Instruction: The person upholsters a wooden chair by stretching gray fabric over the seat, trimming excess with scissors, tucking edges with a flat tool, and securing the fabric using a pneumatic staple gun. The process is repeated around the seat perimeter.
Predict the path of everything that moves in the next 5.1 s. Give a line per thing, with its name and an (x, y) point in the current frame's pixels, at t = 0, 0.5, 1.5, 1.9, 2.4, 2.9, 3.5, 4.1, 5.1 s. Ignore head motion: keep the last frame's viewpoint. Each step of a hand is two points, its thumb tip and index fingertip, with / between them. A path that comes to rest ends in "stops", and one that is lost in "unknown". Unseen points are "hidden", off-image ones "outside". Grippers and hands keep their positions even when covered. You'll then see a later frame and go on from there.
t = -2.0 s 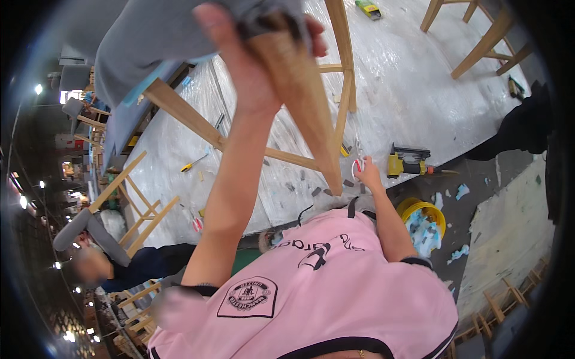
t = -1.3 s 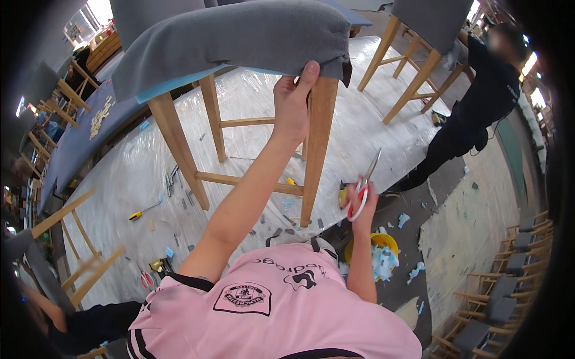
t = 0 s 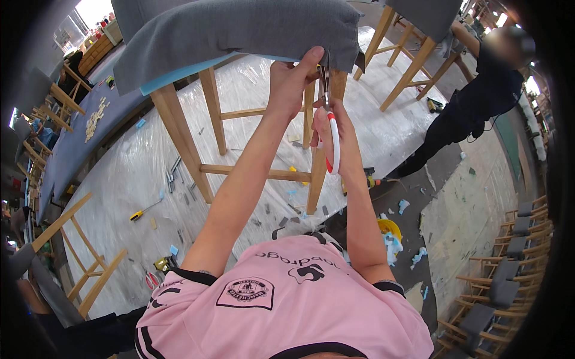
red and white scissors: (330, 117) (327, 109) (339, 135) (349, 126) (348, 121) (316, 174) (337, 168) stops
gray fabric seat cover: (247, 34) (247, 36) (244, 39) (239, 51) (246, 29) (243, 8) (263, 26) (262, 21) (252, 30)
left hand: (320, 50)/(316, 47) (323, 51)/(319, 47) (322, 59)/(318, 53) (326, 58)/(323, 55) (311, 98)/(301, 88) (298, 15)/outside (347, 6)/outside (345, 23)/outside (361, 33)/outside
right hand: (314, 108)/(315, 109) (313, 104)/(314, 104) (324, 122)/(330, 119) (331, 125)/(345, 115) (337, 117)/(340, 115) (313, 170)/(319, 164) (310, 63)/(294, 56) (317, 36)/(295, 38) (330, 53)/(312, 49)

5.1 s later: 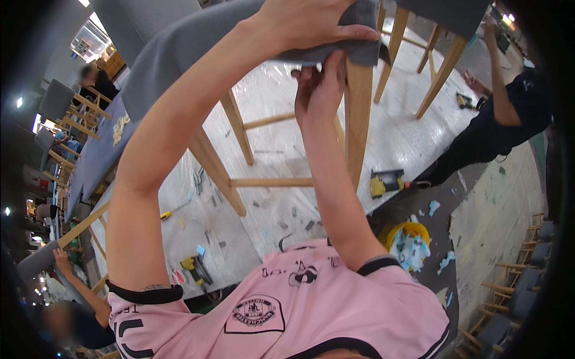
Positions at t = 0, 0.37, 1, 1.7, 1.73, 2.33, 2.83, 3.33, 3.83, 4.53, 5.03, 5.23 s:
yellow and black pneumatic staple gun: (386, 183) (386, 183) (386, 183) (388, 190) (387, 187) (398, 167) (410, 166) (342, 134) (347, 135) (388, 182) (385, 177) (388, 172)
gray fabric seat cover: (256, 36) (267, 37) (258, 47) (261, 44) (262, 40) (260, 44) (252, 53) (254, 48) (258, 39) (259, 31) (268, 35) (266, 38)
left hand: (373, 30)/outside (348, 36)/outside (335, 58)/outside (329, 59)/(353, 3) (326, 59)/(352, 3) (319, 64)/(346, 6) (338, 55)/outside (328, 43)/(351, 1) (318, 47)/(357, 7) outside outside outside
right hand: (342, 54)/(323, 51) (340, 60)/(330, 50) (333, 62)/(322, 44) (390, 191)/(388, 193) (387, 191)/(385, 193) (402, 164)/(396, 161) (374, 159)/(397, 165) (321, 124)/(329, 116) (317, 124)/(329, 104) (382, 175)/(384, 174) (368, 181)/(369, 191) (354, 136)/(348, 147)

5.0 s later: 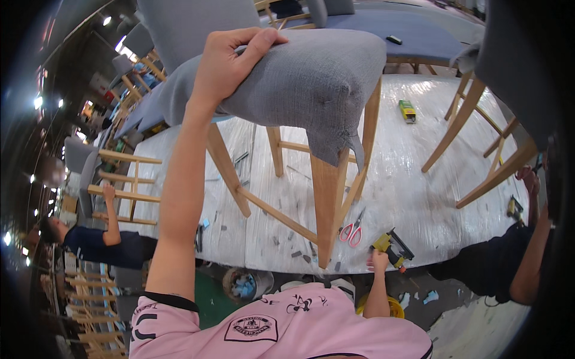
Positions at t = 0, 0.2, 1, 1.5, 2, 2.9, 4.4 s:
red and white scissors: (354, 229) (354, 229) (354, 229) (354, 229) (352, 227) (422, 213) (378, 198)
gray fabric seat cover: (287, 79) (284, 83) (289, 98) (279, 78) (290, 74) (251, 99) (278, 101)
left hand: (274, 37)/(282, 38) (259, 42)/(269, 45) (343, 129)/(320, 120) (338, 137)/(301, 104) (338, 128)/(304, 104) (318, 150)/(308, 135) (342, 157)/(345, 156)
right hand: (374, 244)/(371, 252) (365, 201)/(357, 207) (346, 140)/(337, 177) (361, 186)/(354, 195) (349, 229)/(355, 219) (426, 240)/(421, 183) (381, 202)/(401, 162)

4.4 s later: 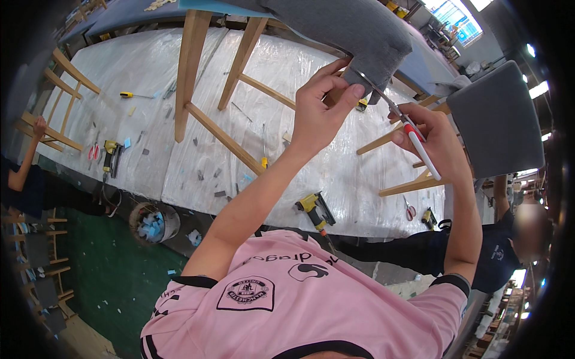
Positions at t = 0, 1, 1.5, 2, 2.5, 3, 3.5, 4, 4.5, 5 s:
red and white scissors: (404, 124) (425, 122) (413, 103) (405, 97) (398, 111) (334, 179) stops
long flat screwdriver with yellow handle: (264, 156) (264, 156) (264, 156) (264, 156) (264, 156) (264, 156) (264, 156) (283, 165) (305, 176) (331, 189)
gray fabric seat cover: (328, 22) (345, 28) (346, 38) (349, 38) (352, 29) (352, 29) (352, 29) (360, 53) (355, 13) (349, 19)
small gray fabric scrap: hidden hidden hidden (351, 96) (345, 107) (341, 114) (322, 139) hidden hidden hidden
left hand: (361, 90)/(353, 93) (346, 111)/(335, 101) (364, 106)/(346, 100) (359, 106)/(346, 99) (355, 114)/(345, 97) (352, 122)/(338, 97) (313, 136)/(325, 120) (407, 35)/(407, 21) (407, 40)/(408, 32) (405, 42)/(406, 23)
right hand: (387, 135)/(395, 119) (404, 141)/(389, 108) (392, 128)/(366, 89) (380, 120)/(362, 86) (378, 131)/(359, 104) (324, 160)/(328, 158) (329, 148)/(332, 138) (302, 238)/(309, 229) (253, 171)/(261, 161) (303, 209)/(307, 195)

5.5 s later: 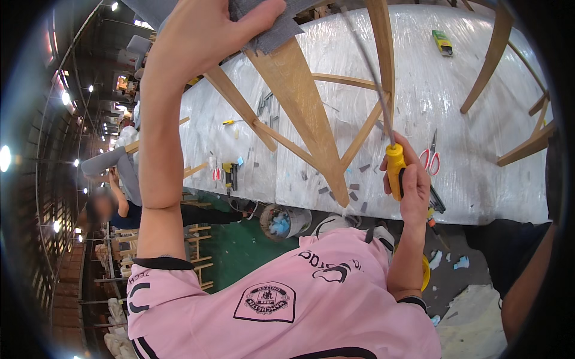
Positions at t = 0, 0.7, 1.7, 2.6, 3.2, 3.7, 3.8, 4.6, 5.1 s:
long flat screwdriver with yellow handle: (391, 139) (351, 141) (359, 150) (316, 142) (353, 144) (333, 125) (330, 112) (325, 116) (409, 164)
gray fabric seat cover: (252, 18) (243, 16) (238, 29) (243, 29) (255, 23) (263, 7) (267, 7) (258, 11) (224, 39)
left hand: (274, 4)/outside (257, 46)/outside (276, 41)/outside (263, 35)/(264, 12) outside outside outside (285, 28)/outside (258, 23)/outside
right hand: (404, 166)/(394, 135) (374, 180)/(370, 153) (365, 187)/(366, 161) (324, 169)/(325, 143) (366, 184)/(366, 154) (340, 153)/(340, 127) (338, 145)/(339, 120) (336, 147)/(332, 120) (381, 191)/(406, 166)

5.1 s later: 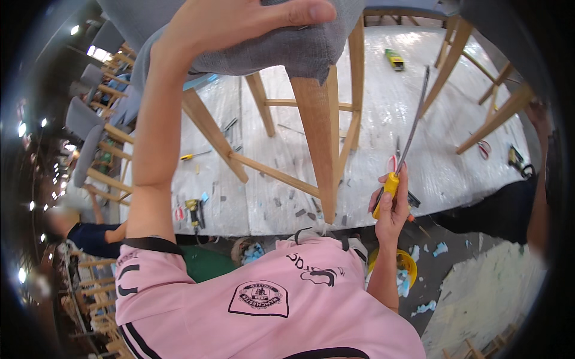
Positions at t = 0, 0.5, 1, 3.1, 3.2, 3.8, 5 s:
long flat screwdriver with yellow handle: (399, 165) (359, 188) (346, 183) (337, 170) (331, 175) (355, 192) (374, 159)
gray fabric seat cover: (256, 45) (230, 47) (235, 43) (233, 56) (220, 62) (234, 56) (240, 57)
left hand: (346, 33)/outside (308, 39)/outside (304, 50)/outside (314, 73)/(347, 25) (313, 73)/(346, 26) (336, 53)/(355, 43) (315, 81)/(339, 56)
right hand: (384, 192)/(400, 166) (338, 221)/(358, 204) (326, 216)/(345, 201) (322, 201)/(336, 189) (323, 207)/(337, 195) (337, 223)/(352, 212) (359, 182)/(372, 173)

